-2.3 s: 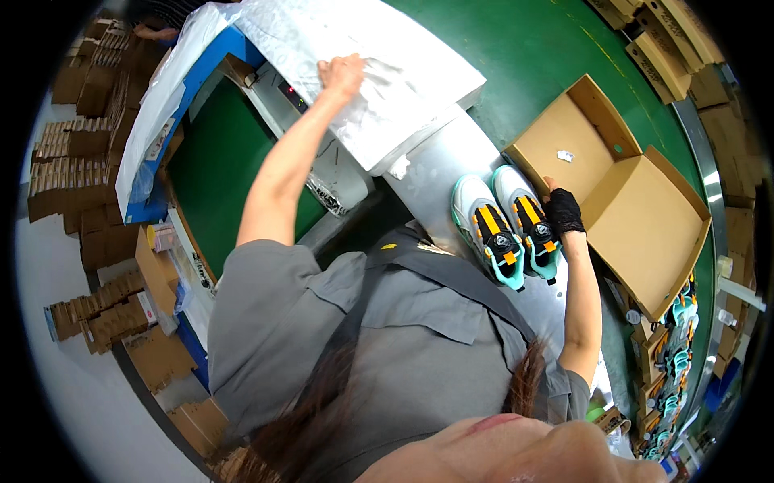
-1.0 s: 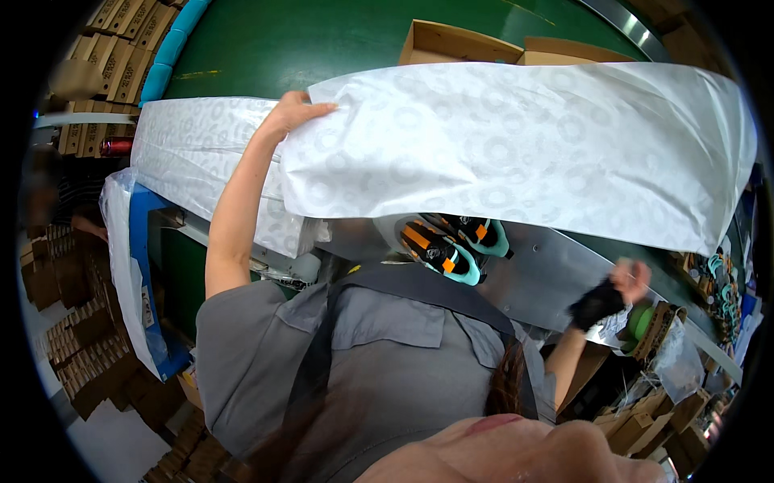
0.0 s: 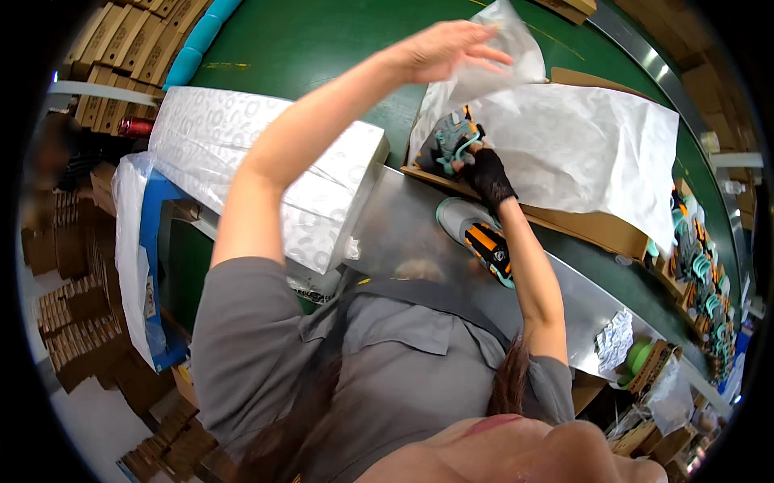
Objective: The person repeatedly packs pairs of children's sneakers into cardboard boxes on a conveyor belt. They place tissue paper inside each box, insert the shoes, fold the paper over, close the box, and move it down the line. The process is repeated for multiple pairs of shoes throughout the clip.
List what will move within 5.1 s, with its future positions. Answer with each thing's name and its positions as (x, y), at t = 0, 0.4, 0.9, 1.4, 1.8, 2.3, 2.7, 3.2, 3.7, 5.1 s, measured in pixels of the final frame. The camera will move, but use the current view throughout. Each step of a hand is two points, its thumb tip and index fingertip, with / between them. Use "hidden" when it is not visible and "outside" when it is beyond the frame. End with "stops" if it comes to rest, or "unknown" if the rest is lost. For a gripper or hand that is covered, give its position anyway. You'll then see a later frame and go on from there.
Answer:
brown cardboard shoebox: (550, 193) (550, 193) (550, 193) (550, 193) (545, 115) (479, 119) (394, 158) (196, 316) (183, 356) hidden
brown cardboard shoebox: hidden hidden hidden hidden hidden (588, 200) (588, 200) (588, 200) (588, 200) (614, 199)
gray and teal sneaker: (479, 239) (479, 239) (490, 249) (480, 100) (525, 120) hidden hidden hidden hidden hidden
gray and teal sneaker: hidden hidden hidden hidden (605, 161) (605, 161) (605, 161) (605, 161) (558, 197) (463, 282)
gray and teal sneaker: hidden hidden hidden hidden (642, 170) (642, 170) (642, 170) (642, 170) (589, 195) (483, 240)
white patterned tissue sheet: (556, 145) (538, 140) (529, 137) (529, 137) (529, 137) hidden hidden hidden hidden hidden
left hand: (491, 28)/(499, 51) (504, 165)/(505, 131) (462, 264)/(490, 218) (468, 89)/(469, 103) (488, 103)/(497, 114) (443, 109)/(450, 121) (348, 156)/(381, 144) (212, 332)/(238, 305) (371, 204)/(359, 194) (510, 189)/(532, 155)
right hand: (458, 163)/(465, 147) (570, 253)/(587, 240) (529, 250)/(516, 247) (520, 230)/(522, 213) (551, 191)/(561, 179) (531, 187)/(517, 156) (607, 179)/(634, 153) (624, 157)/(642, 143) (568, 226)/(581, 208) (536, 205)/(557, 180)

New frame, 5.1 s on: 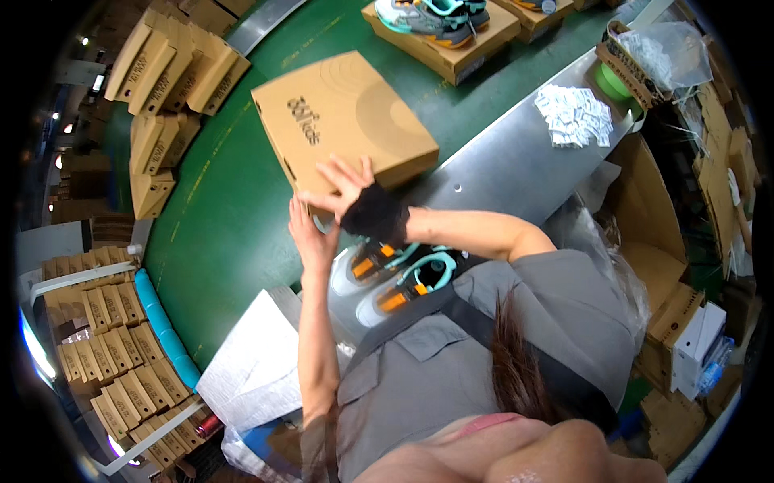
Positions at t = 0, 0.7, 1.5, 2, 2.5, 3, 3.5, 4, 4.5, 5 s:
brown cardboard shoebox: (342, 124) (348, 132) (332, 155) stops
gray and teal sneaker: (405, 290) (405, 290) (405, 290) (405, 290) (405, 290) (405, 290) (405, 290) (346, 293) (285, 204) hidden
white patterned tissue sheet: hidden hidden (258, 366) (276, 373) (194, 298) (315, 147) (365, 108) (337, 144) (276, 164) (319, 173)
bunch of white desiccant packets: hidden (555, 104) (380, 122) (358, 133) (461, 195) (461, 195) hidden hidden hidden hidden
left hand: (331, 218)/(301, 194) (351, 234)/(340, 233) (299, 355)/(277, 362) (271, 377)/(272, 378) (173, 315)/(168, 311) (320, 207)/(290, 187) (264, 238)/(269, 247) (255, 268)/(258, 264) (252, 247)/(248, 243) (332, 219)/(308, 200)
right hand: (336, 209)/(305, 193) (544, 98)/(562, 92) (386, 113)/(382, 99) (377, 129)/(370, 128) (410, 192)/(395, 152) (450, 18)/(459, 17) (469, 217)/(458, 203) (399, 281)/(385, 267) (293, 222)/(292, 208) (374, 219)/(366, 194)

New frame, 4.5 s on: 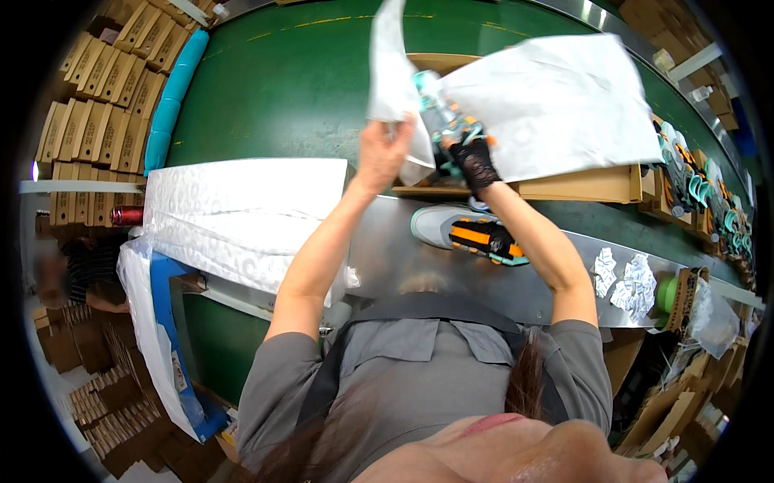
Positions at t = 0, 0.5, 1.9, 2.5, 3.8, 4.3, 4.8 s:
brown cardboard shoebox: (514, 139) (514, 139) (503, 107) (438, 113) (338, 441) (338, 441) hidden
gray and teal sneaker: (629, 137) (629, 137) (629, 137) (629, 137) (629, 137) (629, 137) (570, 127)
gray and teal sneaker: (643, 133) (643, 133) (643, 133) (643, 133) (643, 133) (643, 133) (592, 129)
white patterned tissue sheet: (526, 109) (494, 135) (500, 115) hidden hidden hidden hidden
small white desiccant packet: hidden hidden hidden hidden (557, 250) (454, 253) (422, 259)
left hand: (414, 123)/(405, 114) (458, 171)/(458, 138) (414, 110)/(425, 116) (385, 119)/(403, 125) (312, 301)/(328, 287) (457, 239)/(462, 246) (425, 247)/(430, 252)
right hand: (445, 142)/(452, 131) (512, 217)/(523, 194) (515, 182)/(530, 167) (508, 172)/(486, 142) (565, 249)/(563, 248) (583, 153)/(599, 128) (609, 155)/(617, 147)

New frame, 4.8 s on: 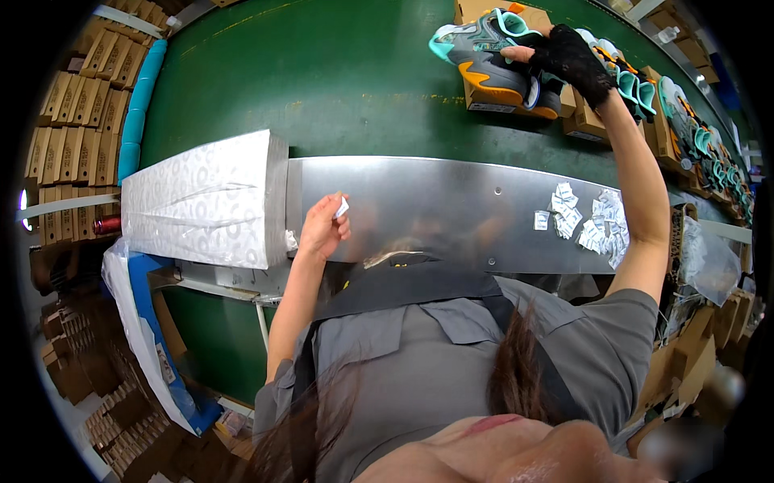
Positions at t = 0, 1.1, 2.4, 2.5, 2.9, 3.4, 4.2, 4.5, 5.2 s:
brown cardboard shoebox: (498, 94) (483, 54) (452, 91) (450, 79) (456, 92) stops
gray and teal sneaker: (484, 54) (398, 224) (398, 224) (398, 224) (398, 224) (398, 224) (392, 222) (309, 116) (342, 110)
gray and teal sneaker: (532, 66) (403, 181) stops
white patterned tissue sheet: hidden (226, 180) (204, 214) (196, 214) (214, 122) (436, 82) (503, 77) (481, 62) (384, 47)
small white desiccant packet: (341, 208) (407, 98) (351, 139) (351, 139) (351, 139) hidden hidden hidden hidden
left hand: (338, 194)/(347, 199) (412, 97)/(412, 93) (201, 205)/(203, 209) (168, 205)/(172, 211) (184, 39)/(177, 26) (368, 97)/(351, 68) (255, 65)/(249, 62) (248, 66)/(245, 60) (273, 21)/(285, 25)
right hand: (506, 57)/(527, 55) (474, 114)/(497, 76) (424, 147)/(412, 134) (424, 145)/(412, 134) (341, 108)/(333, 53) (641, 99)/(646, 97) (425, 231)/(427, 225) (399, 177)/(399, 136) (344, 113)/(352, 111)

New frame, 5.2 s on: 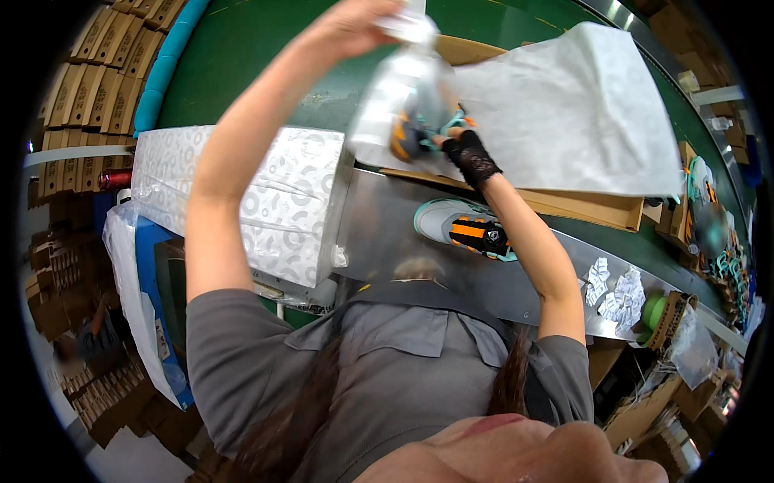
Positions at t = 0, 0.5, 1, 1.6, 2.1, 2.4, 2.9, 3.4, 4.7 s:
brown cardboard shoebox: (514, 181) (514, 181) (514, 181) (514, 181) (461, 100) (450, 101) (470, 164) (505, 263) (202, 364)
gray and teal sneaker: (469, 229) (469, 229) (470, 224) (426, 82) (454, 78) hidden hidden hidden hidden
gray and teal sneaker: hidden (626, 140) (626, 140) (626, 140) (626, 140) (626, 140) (626, 140) (626, 140) (474, 271)
gray and teal sneaker: hidden (651, 144) (651, 144) (651, 144) (651, 144) (651, 144) (651, 144) (651, 144) (492, 225)
white patterned tissue sheet: (532, 115) (524, 123) (510, 117) (510, 117) (510, 117) hidden hidden hidden hidden
left hand: (390, 9)/(401, 19) (441, 136)/(447, 115) (445, 192)/(457, 160) (425, 94)/(417, 87) (402, 82)/(415, 89) (394, 97)/(394, 102) (416, 118)/(426, 116) (439, 246)/(426, 193) (484, 222)/(471, 192)
right hand: (433, 141)/(439, 137) (539, 220)/(554, 209) (475, 247)/(488, 248) (471, 238)/(477, 221) (511, 179)/(521, 159) (500, 179)/(486, 150) (532, 211)/(527, 156) (493, 122)/(508, 132) (519, 290)/(522, 273)

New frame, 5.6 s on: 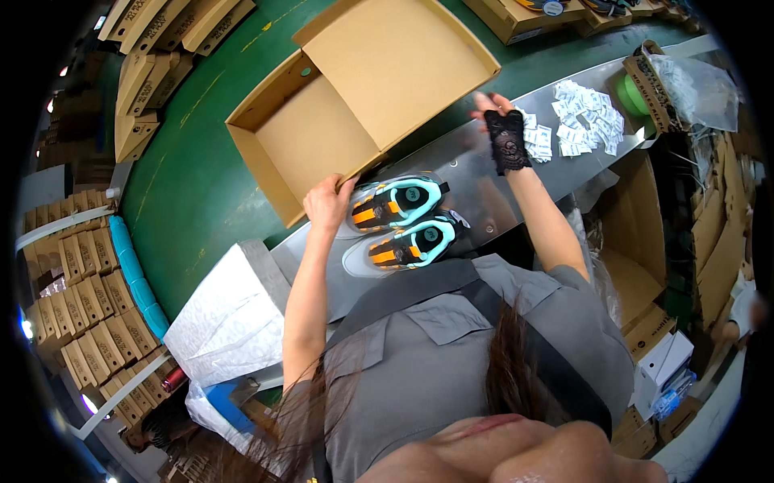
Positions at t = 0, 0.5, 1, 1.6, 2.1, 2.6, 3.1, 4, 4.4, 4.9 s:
brown cardboard shoebox: (351, 103) (365, 81) stops
gray and teal sneaker: (402, 248) (402, 248) (402, 248) (402, 248) (402, 248) (402, 248) (397, 246) (304, 194) hidden hidden
gray and teal sneaker: (389, 203) (389, 203) (389, 203) (389, 203) (389, 203) (389, 203) (389, 203) (389, 203) (390, 203) (270, 164)
white patterned tissue sheet: hidden (225, 325) (225, 325) (188, 341) (244, 60) (369, 43) (372, 56) (314, 95) (316, 113) (316, 113)
small white desiccant packet: hidden (538, 79) (305, 141) (305, 141) hidden hidden hidden hidden hidden hidden
left hand: (356, 179)/(345, 179) (268, 220)/(260, 211) (256, 312)/(242, 317) (165, 357)/(164, 351) (246, 75)/(180, 43) (246, 179)/(227, 189) (267, 160)/(267, 157) (305, 144)/(293, 131) (340, 190)/(322, 170) (280, 198)/(263, 177)
right hand: (475, 100)/(486, 89) (528, 82)/(527, 86) (464, 102)/(475, 83) (436, 135)/(443, 101) (342, 6)/(337, 10) (567, 31)/(563, 32) (435, 247)/(429, 241) (365, 130)/(359, 109) (457, 160)/(460, 159) (383, 210)/(375, 186)

